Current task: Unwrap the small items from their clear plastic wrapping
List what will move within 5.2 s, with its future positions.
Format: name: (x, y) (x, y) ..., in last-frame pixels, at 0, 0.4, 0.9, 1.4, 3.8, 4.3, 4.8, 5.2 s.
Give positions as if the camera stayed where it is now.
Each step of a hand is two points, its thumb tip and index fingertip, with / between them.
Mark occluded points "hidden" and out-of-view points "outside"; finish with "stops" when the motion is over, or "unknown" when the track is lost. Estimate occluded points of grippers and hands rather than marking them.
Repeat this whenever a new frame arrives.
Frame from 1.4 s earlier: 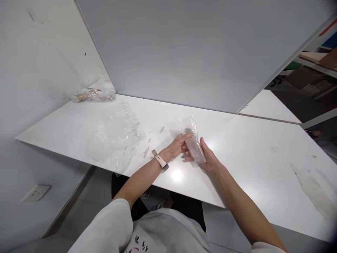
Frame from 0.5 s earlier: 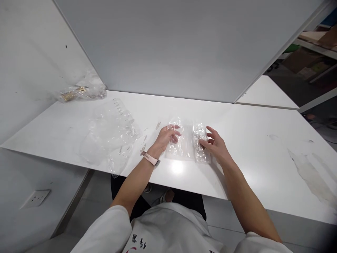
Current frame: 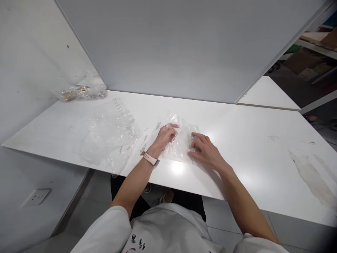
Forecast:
clear plastic wrapper: (183, 139) (188, 140) (189, 140) (187, 140) (194, 136) (191, 136) (129, 113) (111, 140)
left hand: (175, 134)/(180, 128) (172, 132)/(176, 126) (169, 131)/(172, 125) (164, 131)/(166, 125) (196, 144)/(194, 131) (188, 136)/(190, 136) (118, 118)/(126, 115) (123, 146)/(121, 134)
right hand: (191, 152)/(191, 149) (217, 143)/(212, 133) (215, 140)/(214, 148) (194, 152)/(197, 133) unknown

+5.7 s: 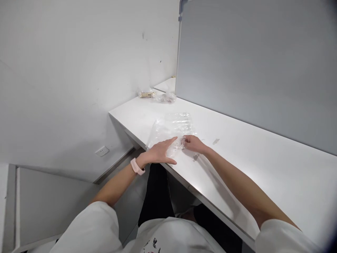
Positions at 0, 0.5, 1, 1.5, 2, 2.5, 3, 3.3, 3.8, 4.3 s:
pile of clear plastic sheets: (171, 134) (179, 132) (180, 128) (186, 125) (174, 112) (144, 93) (169, 80) (164, 83) stops
gold bar in clear plastic: (147, 94) (147, 94) (147, 94) (147, 94) (147, 94) (147, 94) (147, 94) (145, 95) (155, 98) (170, 116)
bubble-wrapped bundle: (166, 98) (166, 98) (166, 98) (166, 98) (166, 98) (166, 98) (166, 98) (166, 98) (173, 98) (189, 114)
left hand: (178, 162)/(178, 137) (175, 138)/(171, 139) (183, 138)/(184, 133) (187, 120)/(181, 111) unknown
right hand: (184, 143)/(183, 145) (183, 147)/(180, 139) (186, 133)/(189, 135) (189, 122)/(190, 127) (170, 115)/(179, 106) (147, 96)/(142, 95) (160, 80)/(163, 76) (145, 97)/(148, 88) (158, 99)/(159, 98) (173, 118)/(172, 117)

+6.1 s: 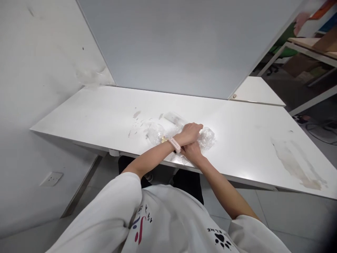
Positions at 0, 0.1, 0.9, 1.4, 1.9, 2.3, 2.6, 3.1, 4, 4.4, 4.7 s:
gold bar in clear plastic: hidden (168, 139) (178, 134) (173, 131) stops
bubble-wrapped bundle: hidden (206, 141) (188, 141) stops
clear plastic wrapper: (175, 119) (175, 119) (175, 119) (181, 108) (168, 108) (168, 109) (165, 108) (175, 110) (168, 110) (170, 111) (173, 111)
pair of small round metal ornaments: hidden hidden hidden hidden hidden hidden hidden hidden (174, 113) (176, 108) (177, 104)
left hand: (196, 132)/(200, 131) (197, 134)/(199, 128) (175, 137)/(179, 128) (175, 108)/(173, 108) (166, 105)/(169, 105) (160, 101)/(171, 105) (165, 104)/(173, 106) (167, 106)/(174, 104) (162, 102)/(165, 99) (156, 101)/(160, 98) (155, 105)/(153, 93)

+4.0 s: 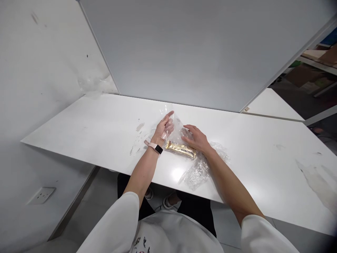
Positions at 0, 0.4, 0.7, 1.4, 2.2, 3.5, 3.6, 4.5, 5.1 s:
clear plastic wrapper: (177, 126) (179, 127) (182, 126) (210, 132) stops
pair of small round metal ornaments: (186, 133) (187, 125) (190, 122) (200, 121) (200, 121) (199, 119) (199, 119) (200, 120) (239, 104)
left hand: (169, 116)/(174, 113) (163, 114)/(167, 111) (162, 118)/(159, 106) (175, 132)/(179, 135) (172, 132)/(178, 133) (175, 130)/(179, 129) (186, 133)/(188, 130) (193, 144)/(194, 137) (194, 144)/(195, 137)
right hand: (184, 137)/(183, 127) (198, 131)/(197, 124) (193, 130)/(194, 123) (209, 128)/(212, 122) (212, 127)/(217, 120) (195, 130)/(198, 110) (193, 128)/(195, 110) (198, 126)/(199, 122) (238, 113)/(241, 113)

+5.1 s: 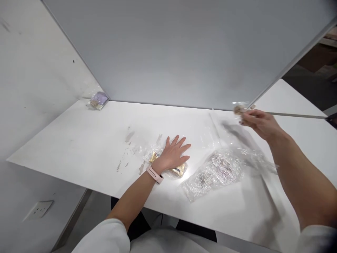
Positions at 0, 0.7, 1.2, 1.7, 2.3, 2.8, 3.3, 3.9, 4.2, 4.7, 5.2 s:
gold bar in clear plastic: (170, 164) (167, 168) (169, 161) (179, 159) stops
clear plastic wrapper: (213, 130) (213, 130) (216, 130) (164, 130) (136, 109) (139, 146) (82, 166) (51, 148) (36, 124) (45, 110) (68, 101)
purple item in clear bag: (98, 100) (98, 100) (98, 100) (98, 100) (98, 100) (98, 100) (98, 100) (98, 100) (98, 102) (100, 129) (99, 129)
right hand: (240, 116)/(244, 116) (272, 92)/(276, 91) (222, 120)/(232, 125) (157, 128)/(159, 130) (117, 143)/(132, 110) (131, 157)/(143, 158) (60, 176)/(63, 164) (87, 118)/(88, 107) (90, 111)/(92, 105) (108, 142)/(103, 141) (108, 142)/(105, 140)

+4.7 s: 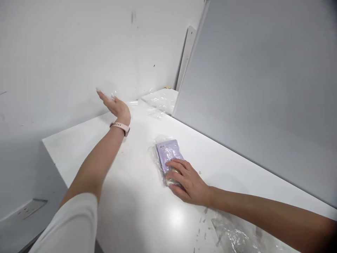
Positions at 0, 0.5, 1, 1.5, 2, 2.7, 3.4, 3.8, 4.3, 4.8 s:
gold bar in clear plastic: outside outside outside outside outside (304, 229) outside stops
bubble-wrapped bundle: outside outside outside outside outside (303, 249) outside outside outside outside
clear plastic wrapper: (113, 98) (140, 100) (163, 101) (163, 101) (163, 101) (163, 101) hidden hidden hidden hidden
purple item in clear bag: (170, 159) (171, 159) (185, 198) outside outside (308, 231) stops
right hand: (173, 184)/(167, 179) (172, 185)/(168, 178) (183, 246)/(173, 223) unknown

